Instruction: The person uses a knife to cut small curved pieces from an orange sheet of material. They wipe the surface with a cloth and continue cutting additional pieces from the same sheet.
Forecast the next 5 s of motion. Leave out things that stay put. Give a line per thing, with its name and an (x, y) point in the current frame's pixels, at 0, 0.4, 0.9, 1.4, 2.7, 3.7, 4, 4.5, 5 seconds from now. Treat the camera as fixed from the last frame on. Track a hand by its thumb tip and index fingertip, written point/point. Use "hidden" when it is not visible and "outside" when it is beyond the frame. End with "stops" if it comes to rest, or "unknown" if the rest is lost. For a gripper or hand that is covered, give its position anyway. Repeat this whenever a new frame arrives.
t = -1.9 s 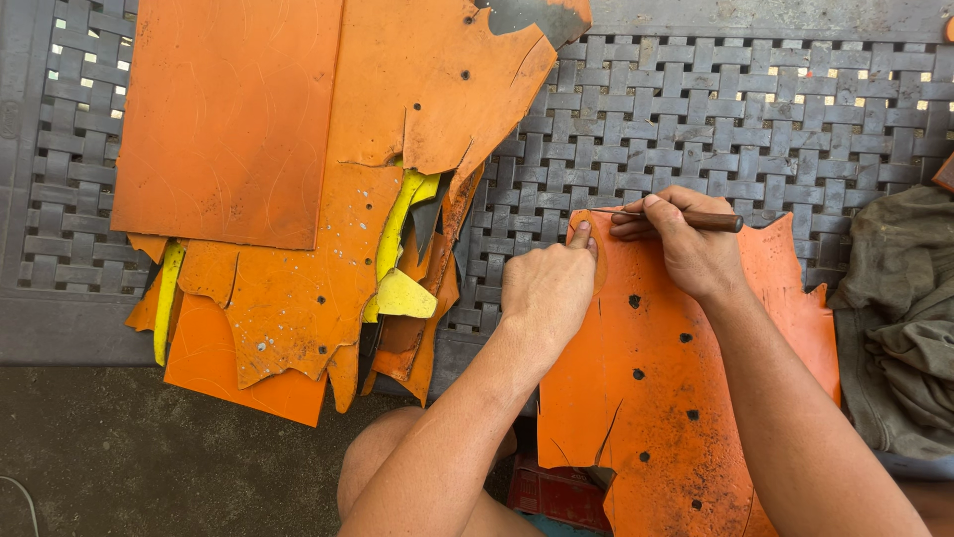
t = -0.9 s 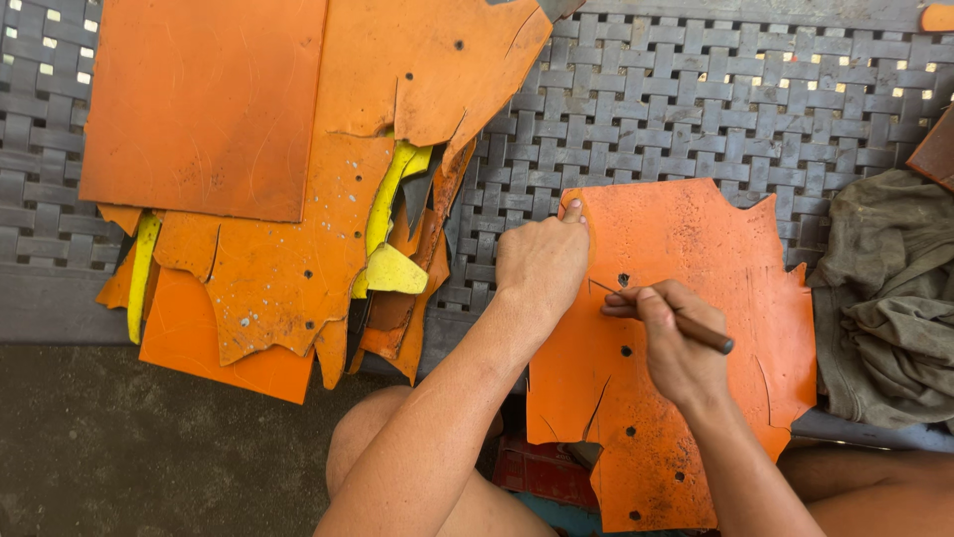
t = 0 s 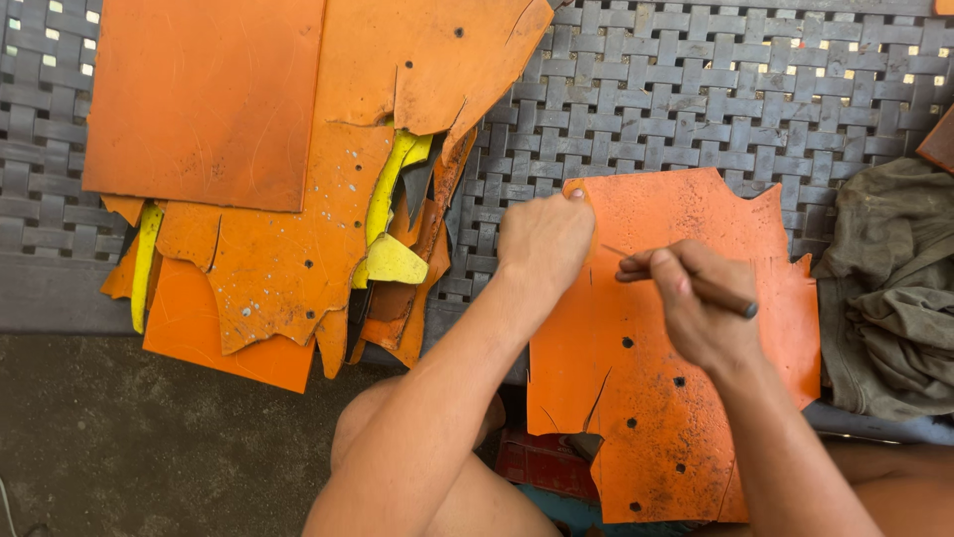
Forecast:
wooden-handled awl knife: (695, 286) (617, 324) (621, 309) (622, 126) (538, 109) (647, 63) (770, 225) (707, 298) (720, 307)
small curved orange template: (581, 198) (575, 204) (567, 211) (560, 217) (558, 214) (561, 219) (558, 233) (537, 303) (594, 275)
jagged orange sheet with holes: (668, 340) (668, 340) (668, 340) (668, 340) (668, 340) (668, 340) (668, 340) (672, 358) (677, 369)
left hand: (570, 221)/(566, 218) (591, 205)/(589, 212) (589, 211)/(589, 214) (600, 223)/(592, 219) (588, 238)/(582, 229) (590, 226)/(578, 192) (588, 302)/(576, 282) (535, 334)/(518, 295) (569, 301)/(581, 266)
right hand: (657, 256)/(636, 271) (584, 289)/(582, 284) (590, 280)/(603, 282) (569, 128)/(574, 157) (507, 141)/(532, 151) (608, 87)/(621, 117) (730, 199)/(720, 197) (675, 291)/(692, 267) (691, 292)/(693, 274)

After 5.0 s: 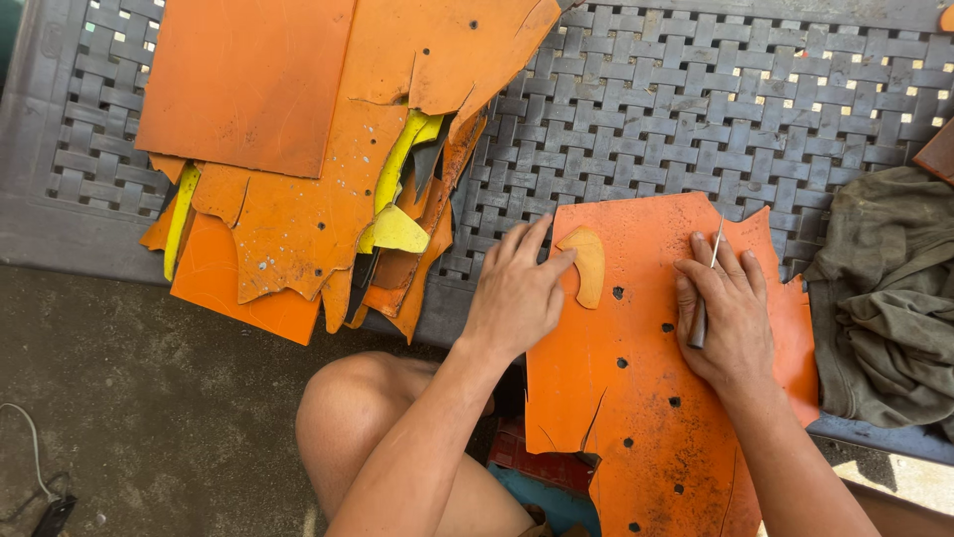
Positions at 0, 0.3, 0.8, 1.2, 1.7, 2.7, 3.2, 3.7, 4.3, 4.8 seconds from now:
wooden-handled awl knife: (705, 295) (646, 290) (649, 287) (648, 284) (647, 282) (645, 283) (646, 284) (646, 282) (645, 280) (721, 158)
small curved orange template: (587, 263) (606, 247) (610, 241) (608, 238) (609, 238) (608, 237) (606, 242) (607, 240) (607, 223) (611, 233)
left hand: (563, 286)/(576, 254) (597, 285)/(598, 246) (598, 277)/(603, 239) (598, 276)/(603, 236) (597, 278)/(602, 234) (597, 277)/(601, 232) (580, 270)/(601, 233) (580, 269)/(602, 234) (598, 277)/(601, 237) (586, 256)/(603, 226)
right hand: (678, 280)/(681, 264) (606, 310)/(622, 257) (605, 293)/(618, 251) (604, 291)/(618, 249) (604, 291)/(617, 247) (604, 291)/(616, 247) (602, 290)/(615, 248) (603, 289)/(616, 246) (607, 294)/(616, 246) (672, 149)/(658, 179)

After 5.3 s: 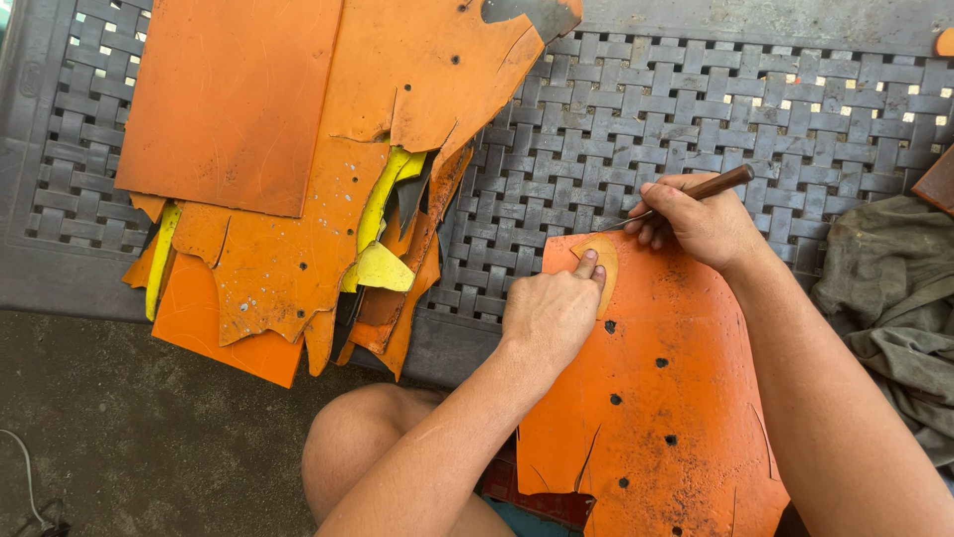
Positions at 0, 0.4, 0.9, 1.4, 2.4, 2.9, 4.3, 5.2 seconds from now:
wooden-handled awl knife: (695, 192) (673, 329) (621, 416) (592, 405) (594, 219) (560, 219) (748, 161) (639, 381)
small curved orange template: (604, 264) (601, 267) hidden hidden (588, 292) (588, 292) (589, 257) (540, 369)
jagged orange sheet with holes: (659, 385) (659, 385) (659, 385) (659, 385) (659, 385) (659, 385) (659, 385) (658, 409)
left hand: (564, 295)/(594, 259) (583, 288)/(590, 253) (591, 277)/(588, 286) (594, 284)/(595, 289) (627, 321)/(621, 324) (623, 332)/(620, 329) (620, 310)/(605, 301) (500, 351)/(514, 344)
right hand: (649, 188)/(637, 215) (638, 289)/(641, 313) (596, 367)/(598, 362) (572, 366)/(579, 344) (557, 247)/(580, 268) (534, 245)/(561, 247) (682, 178)/(696, 197) (632, 375)/(609, 331)

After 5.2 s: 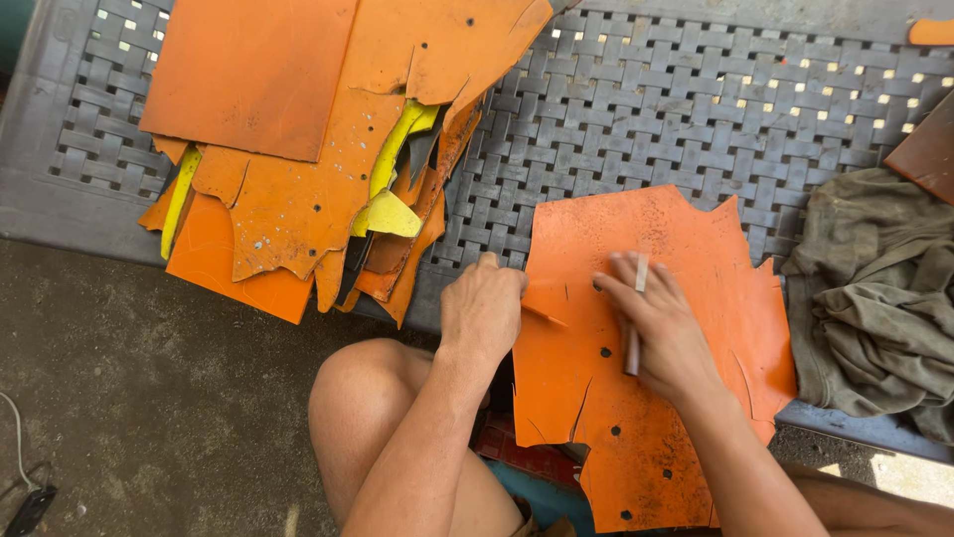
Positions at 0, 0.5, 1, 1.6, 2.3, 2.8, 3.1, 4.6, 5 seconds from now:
wooden-handled awl knife: (635, 321) (683, 223) (667, 260) (660, 269) stops
small curved orange template: (543, 313) (573, 304) (578, 262) (614, 219) stops
jagged orange sheet with holes: (651, 355) (634, 344) (659, 336) (657, 332) stops
left hand: (505, 296)/(518, 292) (546, 272)/(562, 276) (580, 296)/(578, 244) (607, 240)/(608, 214) (606, 241)/(609, 211) (604, 240)/(609, 211) (605, 240)/(608, 210) (586, 238)/(608, 210) (585, 240)/(608, 209)
right hand: (629, 317)/(608, 274) (655, 214)/(662, 181) (628, 252)/(638, 223) (619, 265)/(632, 232) (621, 258)/(626, 229) stops

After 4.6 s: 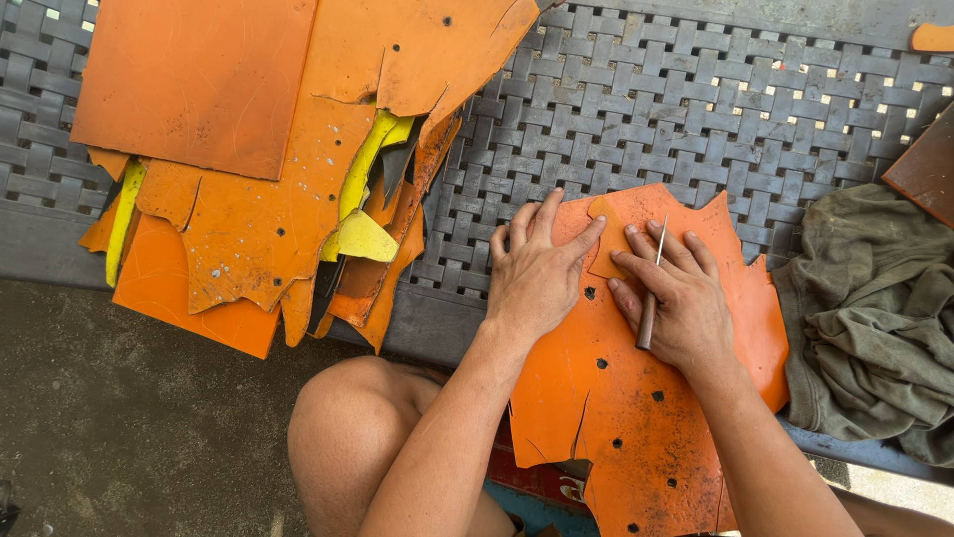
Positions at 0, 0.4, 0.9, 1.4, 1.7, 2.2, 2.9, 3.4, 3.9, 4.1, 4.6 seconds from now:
wooden-handled awl knife: (651, 295) (650, 294) (651, 295) (650, 295) (651, 294) (692, 196) (685, 298) (671, 340) (654, 333) (662, 335) (655, 159)
small curved orange template: (607, 236) (606, 235) (606, 236) (606, 228) (605, 212) (605, 220) (611, 236) hidden hidden hidden (601, 244)
left hand: (577, 258)/(601, 228) (575, 260)/(601, 227) (576, 260)/(601, 228) (604, 265)/(602, 221) (591, 261)/(603, 229) (591, 263)/(597, 238) (594, 259)/(590, 248) (594, 249)/(593, 257) (598, 253)/(600, 255) (601, 249)/(603, 257) (642, 284)/(635, 280)
right hand: (611, 285)/(617, 257) (609, 285)/(616, 257) (610, 284)/(616, 258) (610, 284)/(616, 256) (620, 282)/(626, 257) (651, 176)/(629, 194) (649, 262)/(641, 278) (643, 299)/(618, 299) (619, 294)/(609, 306) (652, 286)/(660, 303) (596, 176)/(601, 206)

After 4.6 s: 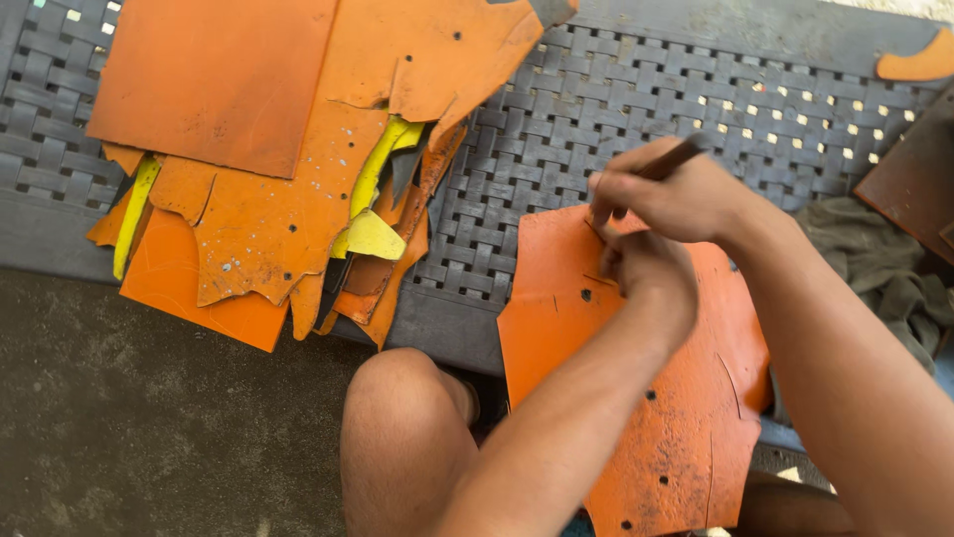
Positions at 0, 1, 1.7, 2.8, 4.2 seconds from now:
wooden-handled awl knife: (660, 166) (574, 194) (606, 143) (593, 129) (605, 360)
small curved orange template: (602, 248) (604, 265) (605, 249) (603, 247) (533, 284)
left hand: (642, 287)/(634, 283) (644, 287)/(638, 283) (642, 295)/(633, 291) (644, 290)/(630, 286) (536, 335)/(508, 290)
right hand: (604, 181)/(607, 210) (566, 220)/(585, 225) (568, 162)/(584, 188) (565, 151)/(583, 177) (614, 351)/(584, 303)

